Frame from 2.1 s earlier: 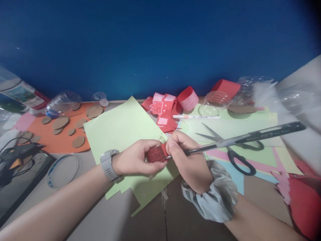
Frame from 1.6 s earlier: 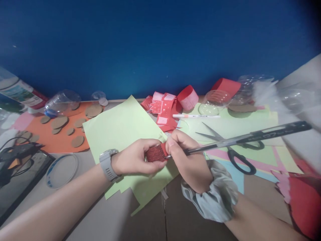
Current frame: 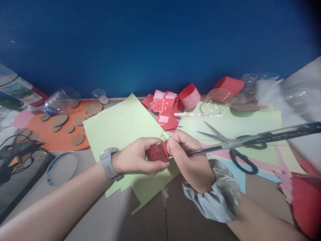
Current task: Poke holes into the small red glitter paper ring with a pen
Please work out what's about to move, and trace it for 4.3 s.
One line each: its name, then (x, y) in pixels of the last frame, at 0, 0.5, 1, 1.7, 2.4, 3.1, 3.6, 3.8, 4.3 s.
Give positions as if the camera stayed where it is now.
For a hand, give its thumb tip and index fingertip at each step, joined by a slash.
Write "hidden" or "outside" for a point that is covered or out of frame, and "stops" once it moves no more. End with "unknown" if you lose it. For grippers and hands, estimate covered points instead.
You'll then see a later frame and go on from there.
small red glitter paper ring: (157, 152) (157, 152) (158, 152) (158, 152) (158, 152) (163, 142) (164, 152) (165, 155) (162, 154)
black pen: (245, 142) (243, 139) (243, 139) (241, 138) (228, 141) (253, 147) (262, 158) (259, 155) (251, 154)
left hand: (168, 167)/(162, 159) (169, 166)/(162, 159) (169, 166)/(163, 159) (169, 166)/(162, 159) (169, 166)/(162, 159) (166, 142)/(165, 144) (169, 153)/(163, 157) (167, 154)/(164, 160) (170, 160)/(165, 166)
right hand: (170, 142)/(175, 154) (170, 142)/(175, 154) (171, 142)/(176, 154) (170, 140)/(176, 154) (171, 142)/(177, 153) (188, 127)/(188, 144) (185, 131)/(184, 147) (185, 131)/(183, 148) (177, 134)/(177, 150)

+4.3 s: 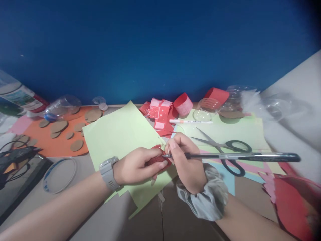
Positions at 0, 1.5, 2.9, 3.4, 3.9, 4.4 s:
black pen: (231, 157) (232, 166) (233, 167) (233, 166) (232, 165) (233, 161)

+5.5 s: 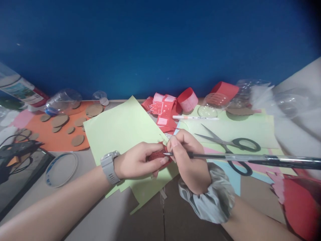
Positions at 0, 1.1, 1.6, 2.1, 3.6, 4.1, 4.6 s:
black pen: (242, 158) (242, 160) (240, 163) (238, 163) (239, 157) stops

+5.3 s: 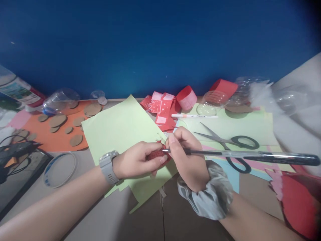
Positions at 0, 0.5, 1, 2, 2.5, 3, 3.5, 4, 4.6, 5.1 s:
black pen: (241, 155) (237, 152) (236, 150) (241, 155) (241, 154) (240, 153) (239, 152) (242, 152) (239, 149) (240, 150)

